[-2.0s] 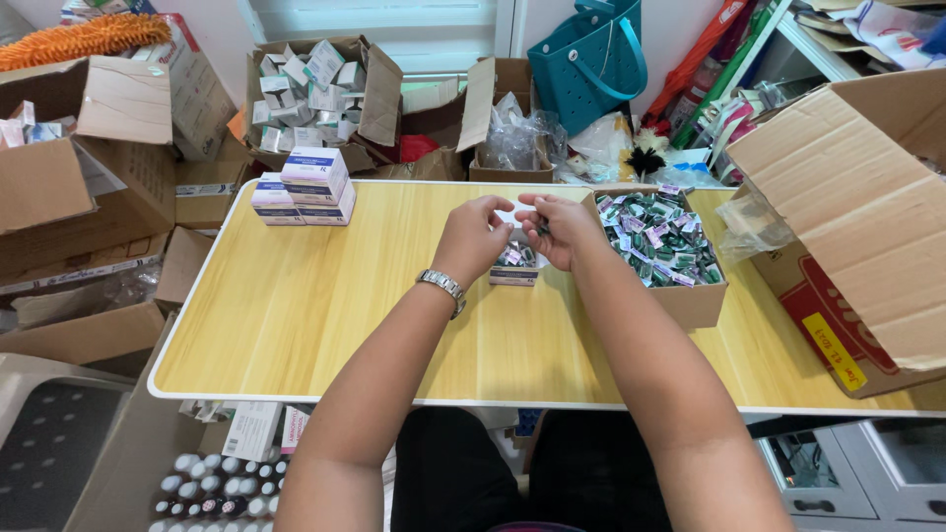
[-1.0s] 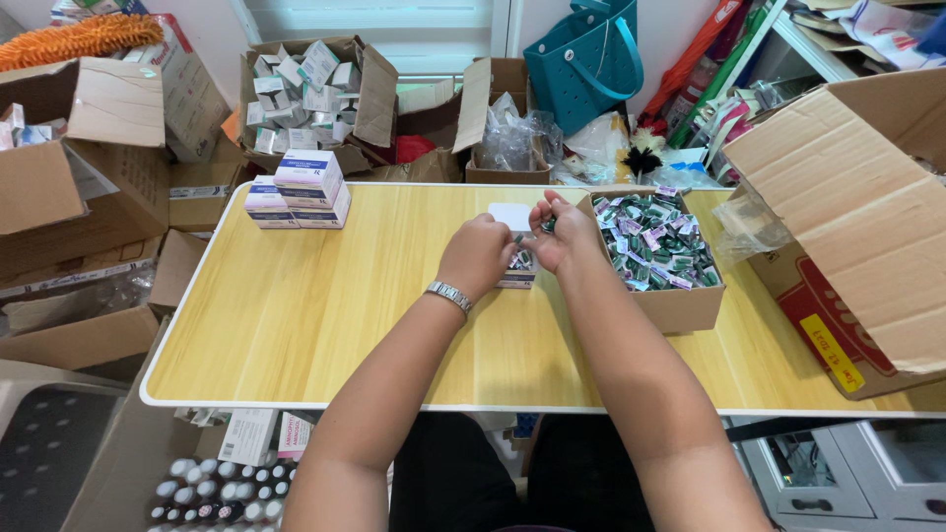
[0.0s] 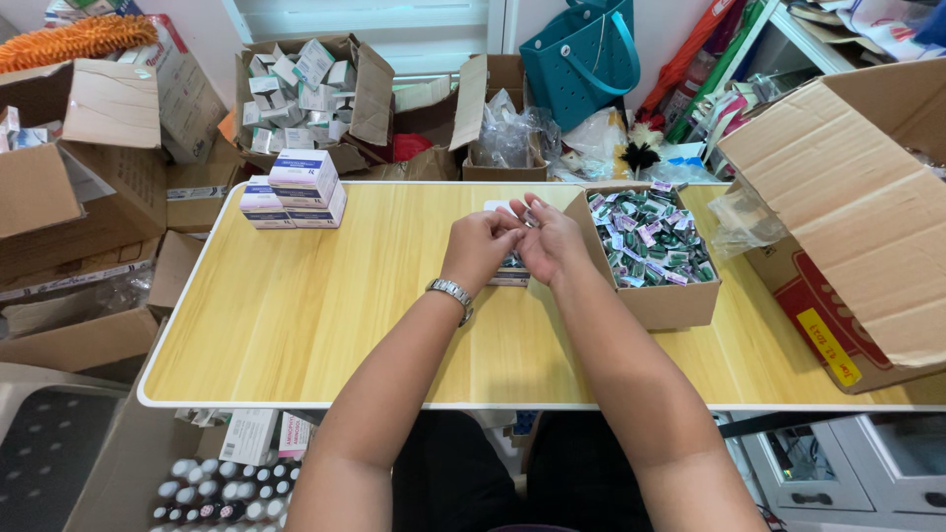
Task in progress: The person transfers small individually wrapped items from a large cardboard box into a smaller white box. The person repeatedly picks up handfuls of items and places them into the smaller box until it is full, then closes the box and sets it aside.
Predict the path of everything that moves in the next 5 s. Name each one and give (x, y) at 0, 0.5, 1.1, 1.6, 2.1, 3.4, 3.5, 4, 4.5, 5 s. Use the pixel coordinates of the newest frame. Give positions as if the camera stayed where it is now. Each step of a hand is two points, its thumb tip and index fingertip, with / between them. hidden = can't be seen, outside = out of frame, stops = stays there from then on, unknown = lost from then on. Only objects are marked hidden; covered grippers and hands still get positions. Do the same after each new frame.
few green foil packets: hidden hidden hidden hidden hidden hidden hidden hidden (674, 203) (616, 173)
left hand: (520, 235)/(516, 231) (527, 237)/(524, 220) (485, 229)/(479, 229) (529, 226)/(520, 213) (547, 238)/(545, 236) (530, 258)/(500, 200) (554, 244)/(550, 202) (655, 190)/(672, 168) (665, 216)/(672, 216) (618, 160)/(622, 150)
right hand: (538, 204)/(528, 197) (544, 207)/(530, 194) (502, 240)/(514, 200) (632, 242)/(631, 225) (651, 217)/(656, 210) (654, 228)/(667, 217) (657, 229)/(666, 213) (674, 236)/(682, 204) (666, 249)/(670, 234) (667, 224)/(669, 221)

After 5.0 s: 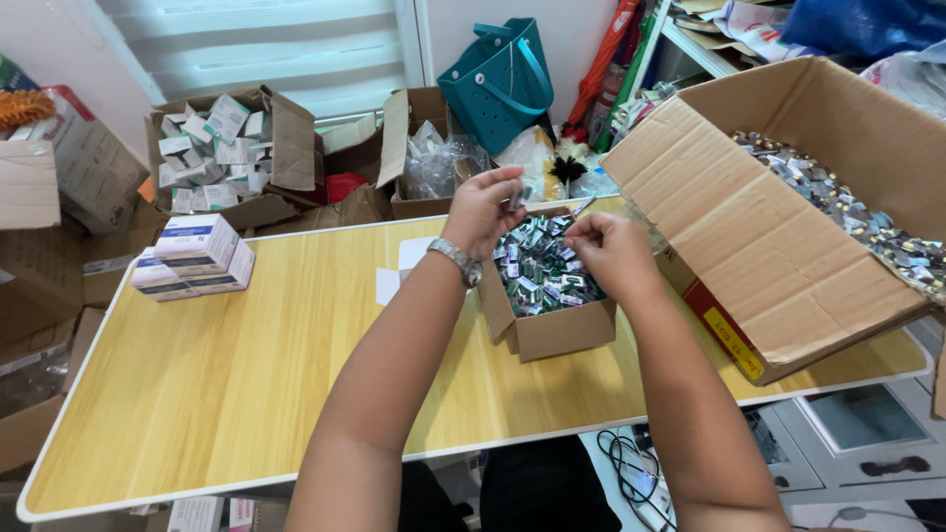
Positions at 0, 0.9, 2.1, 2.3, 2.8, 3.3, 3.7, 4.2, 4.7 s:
few green foil packets: (516, 197) (429, 272) (450, 263) (413, 277) hidden hidden hidden hidden hidden
handful of green foil packets: hidden hidden hidden hidden hidden hidden (555, 232) (569, 214) (585, 215)
left hand: (514, 183)/(519, 173) (417, 275)/(434, 248) (455, 257)/(459, 249) (415, 258)/(414, 249) (374, 265)/(359, 258) (511, 262)/(499, 218) (513, 240)/(520, 237) (510, 217)/(516, 208) (516, 207)/(520, 197)
right hand: (569, 242)/(571, 239) (558, 257)/(556, 246) (486, 242)/(494, 240) (424, 252)/(444, 245) (406, 243)/(412, 240) (524, 262)/(526, 230) (551, 239)/(554, 230) (584, 199)/(575, 197) (601, 195)/(589, 195)

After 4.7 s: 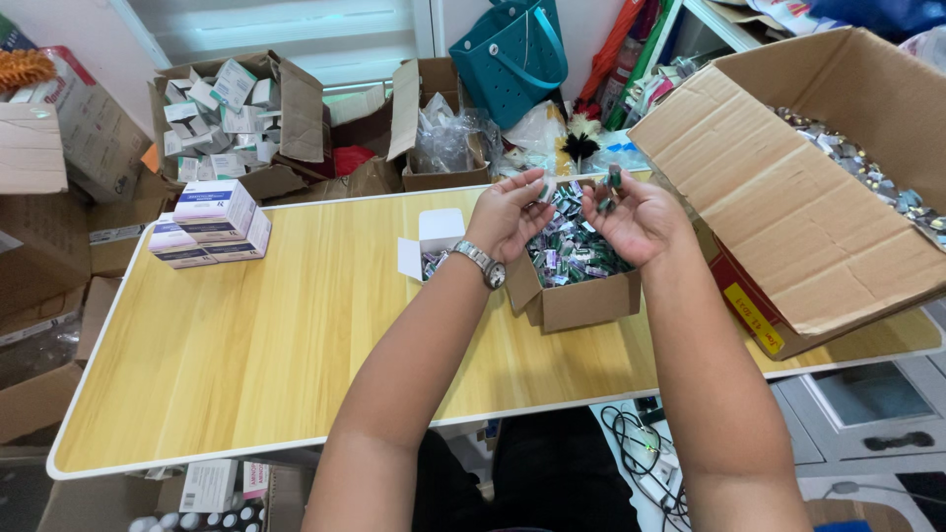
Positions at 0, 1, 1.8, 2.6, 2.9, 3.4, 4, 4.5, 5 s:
small white open box: (439, 253) (439, 253) (439, 253) (410, 278) (405, 279) (423, 275) stops
few green foil packets: (542, 192) (439, 245) hidden hidden hidden hidden hidden hidden hidden
handful of green foil packets: (608, 192) (526, 209) (494, 221) hidden hidden hidden hidden hidden hidden
handful of green foil packets: hidden hidden hidden hidden hidden hidden hidden (546, 221) (510, 207)
left hand: (538, 184)/(541, 174) (441, 243)/(448, 236) (445, 259)/(461, 230) (416, 301)/(403, 247) (411, 290)/(384, 244) (362, 254)/(355, 247) (363, 254)/(360, 250) (364, 259)/(360, 258) (375, 265)/(361, 250)
right hand: (625, 172)/(612, 173) (529, 184)/(527, 184) (497, 201)/(492, 199) (451, 222)/(448, 225) (424, 245)/(428, 224) (429, 240)/(420, 229) (520, 222)/(529, 187) (542, 221)/(554, 213) (501, 173)/(504, 184)

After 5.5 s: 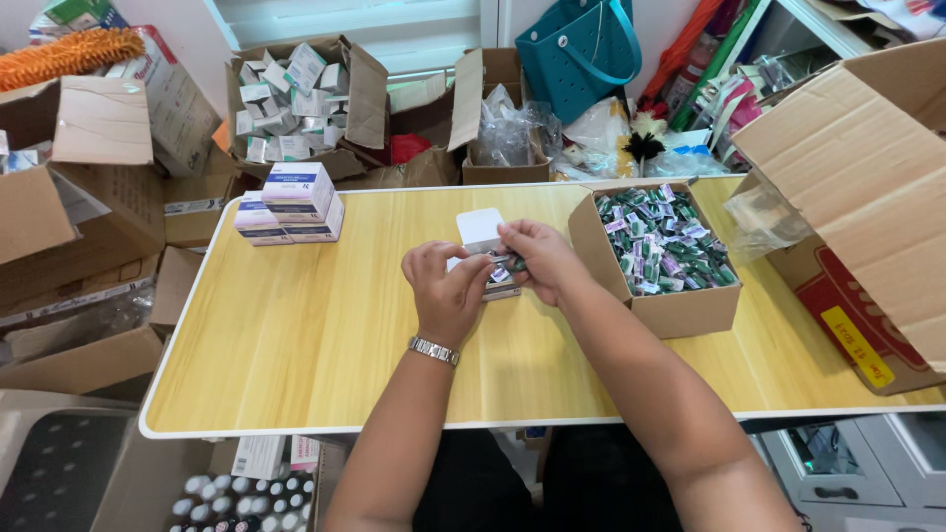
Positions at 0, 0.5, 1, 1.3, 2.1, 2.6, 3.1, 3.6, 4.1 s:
handful of green foil packets: (511, 262) (524, 247) (529, 230) (529, 235) (520, 255) (514, 257) (515, 255) (530, 246) hidden
single green foil packet: hidden (487, 323) (493, 326) (501, 290) hidden hidden hidden hidden hidden
left hand: (491, 266)/(486, 261) (472, 262)/(475, 256) (485, 346)/(499, 342) (492, 299)/(497, 295) (489, 259)/(504, 245) (488, 254)/(496, 249) (481, 262)/(493, 257) (496, 299)/(463, 211) (499, 304)/(490, 237)
right hand: (501, 226)/(502, 237) (512, 211)/(508, 224) (534, 216)/(524, 202) (531, 223)/(527, 203) (520, 231)/(519, 223) (518, 235)/(506, 230) (529, 229)/(514, 216) (547, 221)/(535, 216) (543, 219)/(510, 226)

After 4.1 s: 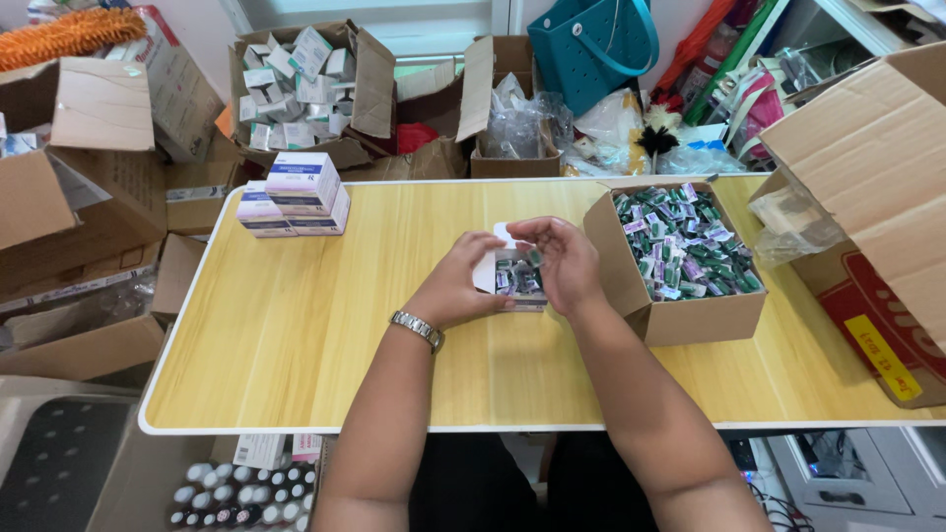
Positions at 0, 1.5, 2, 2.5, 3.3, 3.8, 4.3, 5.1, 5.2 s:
few green foil packets: hidden (713, 215) (631, 211) (524, 240) (519, 241) hidden hidden hidden hidden
single green foil packet: hidden hidden (573, 314) (573, 314) (573, 314) (574, 313) (576, 311) (517, 257) hidden
single green foil packet: hidden hidden (544, 299) (544, 299) (544, 299) (543, 305) (542, 311) (512, 308) (508, 307)
left hand: (509, 308)/(500, 238) (676, 239)/(676, 224) (583, 211)/(598, 199) (504, 251)/(516, 229) (496, 244)/(505, 231) (552, 331)/(565, 311) (544, 328)/(547, 328) (510, 335)/(513, 335) (506, 314)/(508, 318)
right hand: (556, 220)/(522, 227) (726, 216)/(719, 214) (654, 203)/(639, 203) (532, 228)/(531, 229) (522, 232)/(524, 230) (539, 254)/(544, 228) (581, 335)/(570, 317) (517, 267)/(527, 249) (522, 276)/(531, 248)

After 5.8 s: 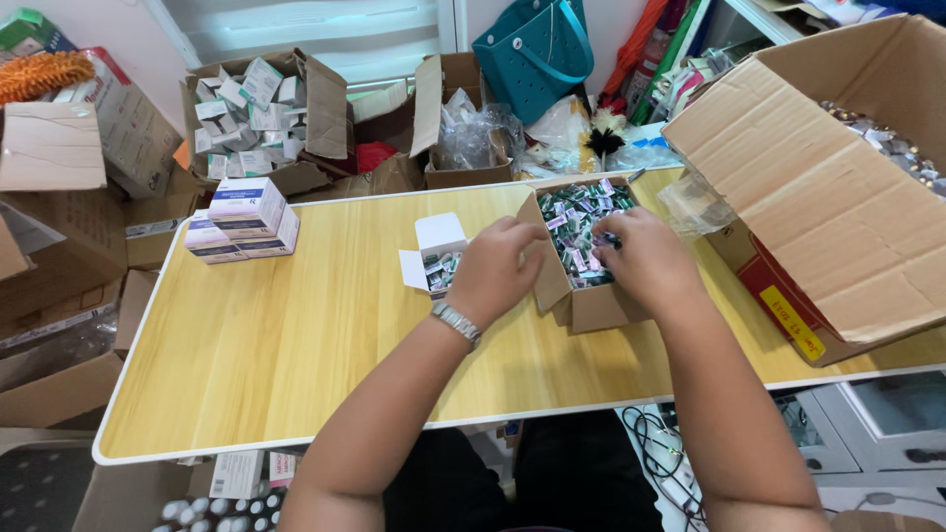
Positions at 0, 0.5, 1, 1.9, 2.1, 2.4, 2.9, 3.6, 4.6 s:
few green foil packets: (606, 239) (628, 213) (570, 203) (459, 236) (467, 244) (447, 242) (442, 242) hidden hidden
left hand: (539, 255)/(542, 239) (604, 239)/(603, 208) (563, 211)/(561, 195) (426, 238)/(429, 228) (429, 241)/(433, 232) (432, 245)/(439, 236) (427, 246)/(434, 236) (419, 230)/(430, 222) (580, 246)/(579, 238)
right hand: (598, 255)/(598, 232) (630, 216)/(628, 206) (582, 189)/(573, 188) (458, 225)/(456, 233) (461, 223)/(458, 230) (457, 241)/(452, 233) (462, 243)/(450, 231) (448, 252)/(436, 230) (611, 225)/(620, 217)

